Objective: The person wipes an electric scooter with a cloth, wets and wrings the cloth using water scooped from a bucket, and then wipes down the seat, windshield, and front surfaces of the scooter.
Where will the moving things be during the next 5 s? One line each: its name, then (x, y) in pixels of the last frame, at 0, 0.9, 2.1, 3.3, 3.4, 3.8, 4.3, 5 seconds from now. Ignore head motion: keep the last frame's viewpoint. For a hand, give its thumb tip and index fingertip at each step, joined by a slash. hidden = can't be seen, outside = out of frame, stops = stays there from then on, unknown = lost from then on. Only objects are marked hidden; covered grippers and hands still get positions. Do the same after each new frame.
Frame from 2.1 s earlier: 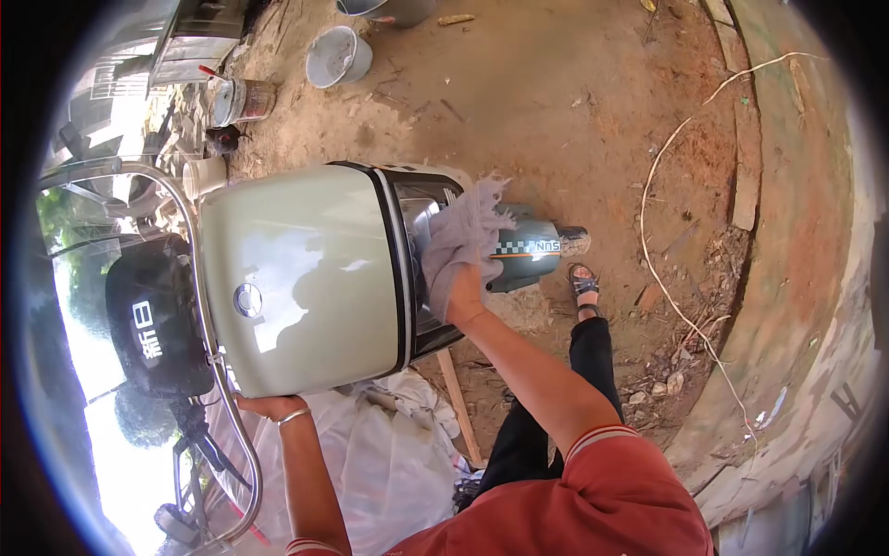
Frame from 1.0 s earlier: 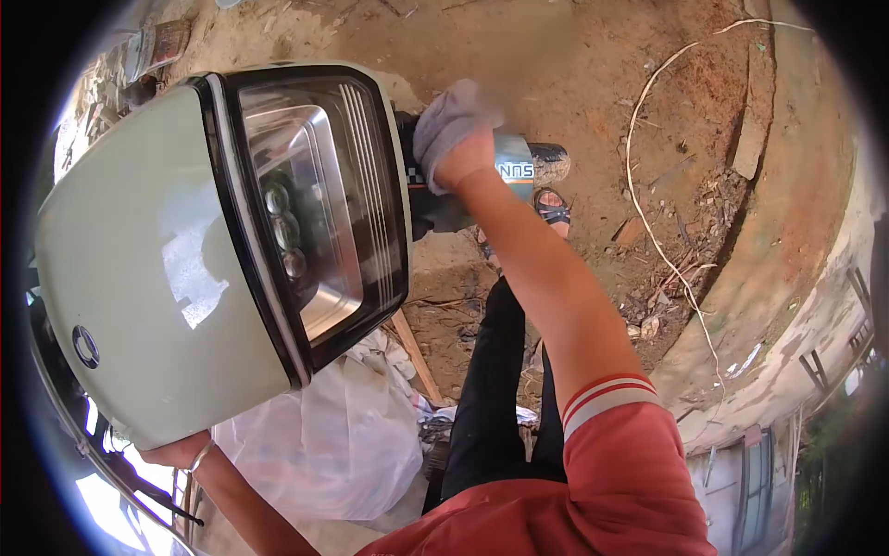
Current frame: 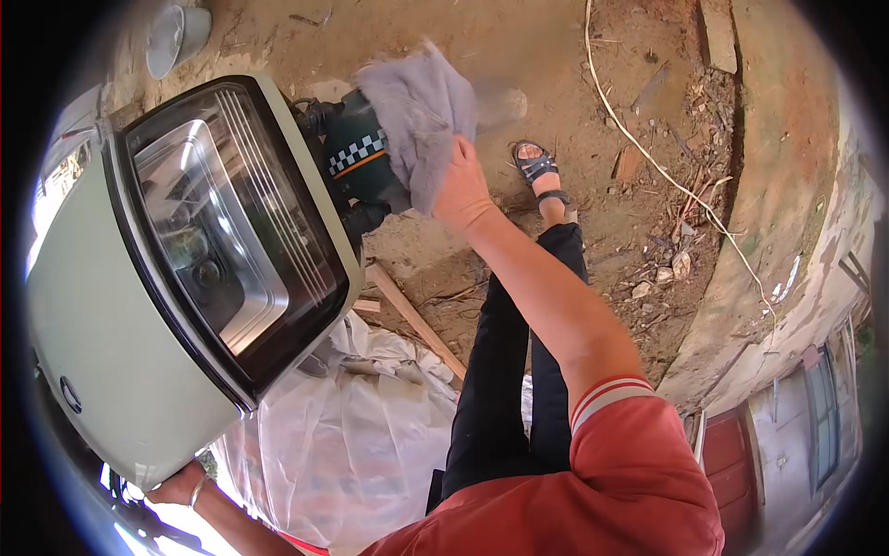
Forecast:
gray cleaning cloth: (421, 118) (472, 183) (336, 91) outside hidden (69, 171) hidden (94, 153)
left hand: (137, 471)/(128, 443) (139, 470)/(130, 445) (162, 478)/(156, 459) (134, 475)/(172, 475) (132, 477)/(168, 472) (134, 472)/(165, 466) (132, 470)/(157, 444) (160, 497)/(195, 474)
right hand: (416, 180)/(405, 150) (470, 178)/(472, 175) (347, 111)/(361, 84) outside unknown

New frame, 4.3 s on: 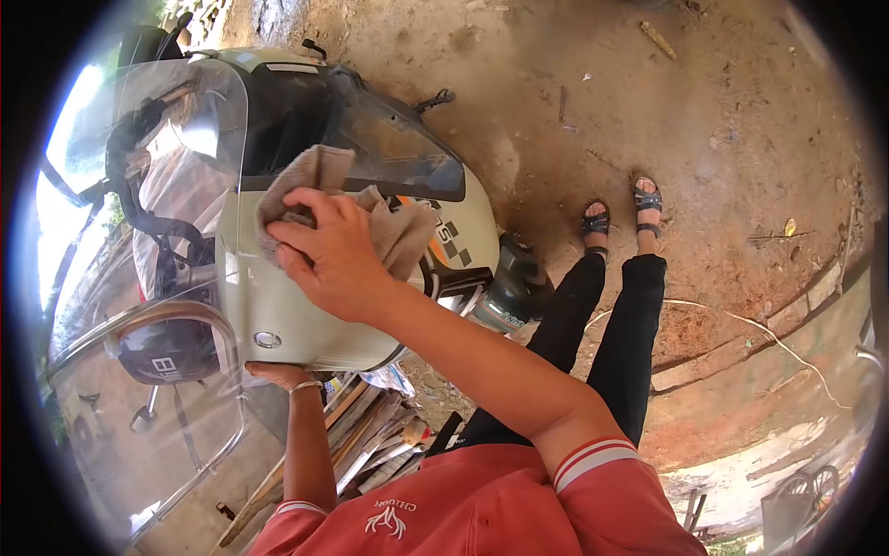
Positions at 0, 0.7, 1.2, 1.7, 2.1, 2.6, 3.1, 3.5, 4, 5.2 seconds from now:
gray cleaning cloth: (340, 211) (399, 183) (458, 156) (472, 163) (458, 262) (423, 365) (269, 337) (247, 264) (255, 250) (511, 467)
left hand: (245, 355)/(256, 329) (246, 370)/(259, 347) (250, 360)/(264, 341) (248, 348)/(259, 338) (256, 377)/(267, 365) (383, 365)/(402, 345) (276, 337)/(258, 336) (272, 273)/(240, 254) (297, 235)/(269, 204) (477, 476)/(486, 459)
right hand: (287, 251)/(282, 226) (382, 192)/(377, 186) (460, 147)/(458, 149) (475, 159)/(473, 168) (462, 286)/(457, 273) (469, 346)/(461, 302) (555, 310)/(556, 306) (558, 311)/(560, 310) (588, 299)/(591, 297) (537, 460)/(520, 442)

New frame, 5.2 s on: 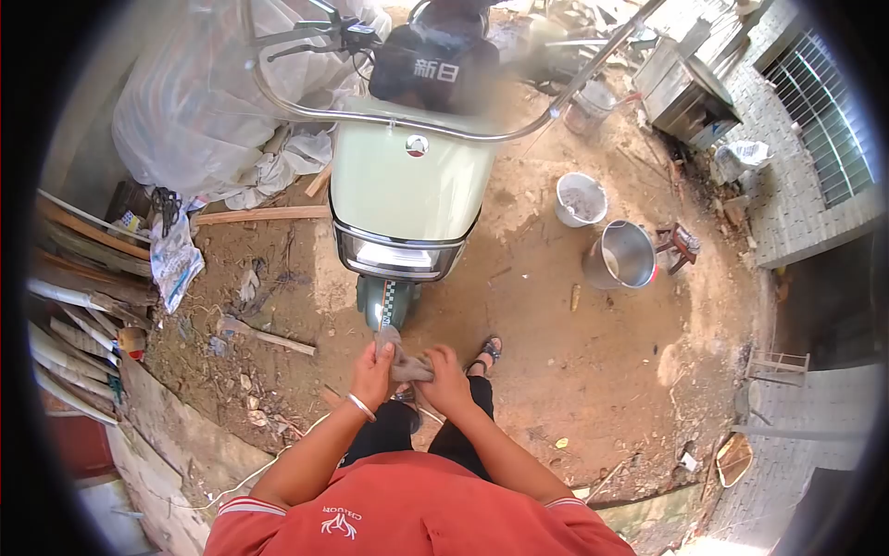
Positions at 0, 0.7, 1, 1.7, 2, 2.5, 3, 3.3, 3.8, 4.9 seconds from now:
gray cleaning cloth: (404, 364) (425, 382) (491, 326) (504, 123) (484, 150) (463, 133) (476, 122) (497, 121) (499, 131) (372, 153)
left hand: (389, 345)/(395, 343) (404, 368)/(408, 351) (404, 372)/(392, 359) (401, 470)/(392, 472) (412, 446)/(404, 447) (424, 447)/(419, 449) (436, 439)/(431, 444) (441, 422)/(437, 428) (443, 430)/(437, 431) (336, 438)/(339, 438)
right hand: (419, 376)/(427, 350) (425, 362)/(398, 358) (498, 312)/(484, 306) (474, 129)/(502, 120) (489, 129)/(493, 134) (467, 113)/(461, 112) (475, 115)/(465, 119) (487, 119)/(476, 122) (488, 135)/(495, 117) (327, 166)/(331, 147)

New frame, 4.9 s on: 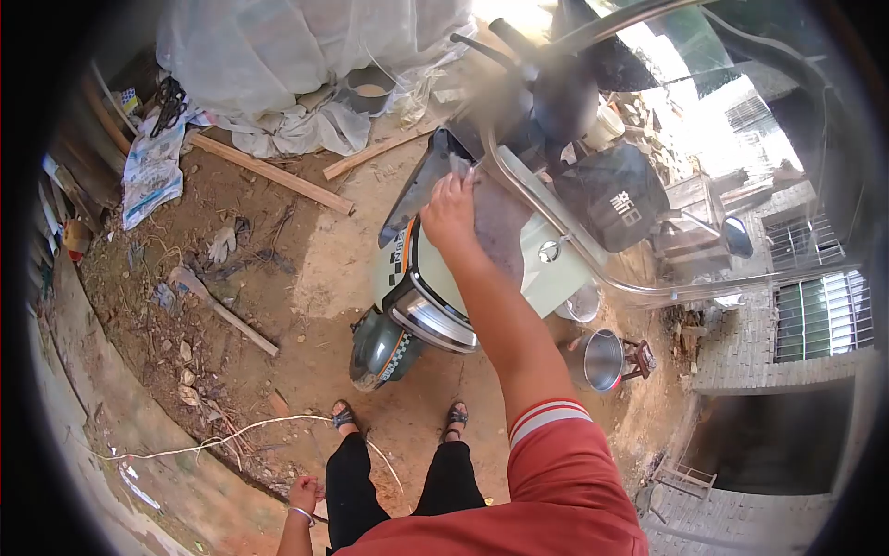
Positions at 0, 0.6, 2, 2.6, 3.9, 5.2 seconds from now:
gray cleaning cloth: (492, 222) (471, 217) (442, 301) (448, 299) (555, 370) (628, 244)
left hand: (313, 479)/(315, 478) (312, 490)/(313, 489) (320, 483)/(323, 485) (366, 499)/(365, 500) (560, 363)/(543, 360) (574, 413)/(562, 404)
right hand: (433, 205)/(444, 183) (426, 193)/(442, 191) (442, 293)/(456, 262) (438, 297)/(436, 266) (550, 401)/(544, 399) (632, 251)/(625, 237)

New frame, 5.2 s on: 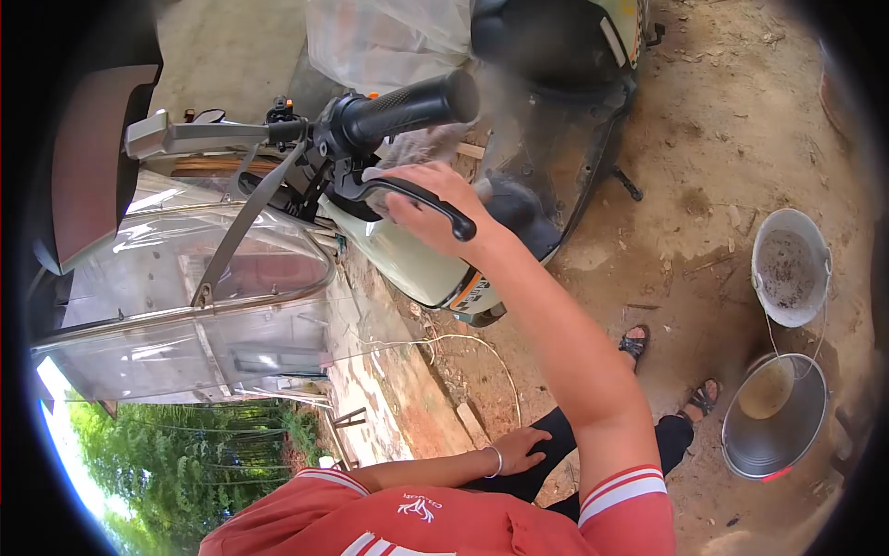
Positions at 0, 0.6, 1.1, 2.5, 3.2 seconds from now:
gray cleaning cloth: (396, 188) (446, 165) (403, 187) (608, 333) (717, 250)
left hand: (540, 455)/(547, 433) (514, 440)/(517, 428) (530, 439)/(535, 426) (580, 381)/(578, 377) (705, 250)/(697, 264)
right hand: (395, 202)/(390, 177) (431, 158)/(440, 158) (349, 208)/(354, 205) (622, 310)/(608, 320) (728, 235)/(721, 237)

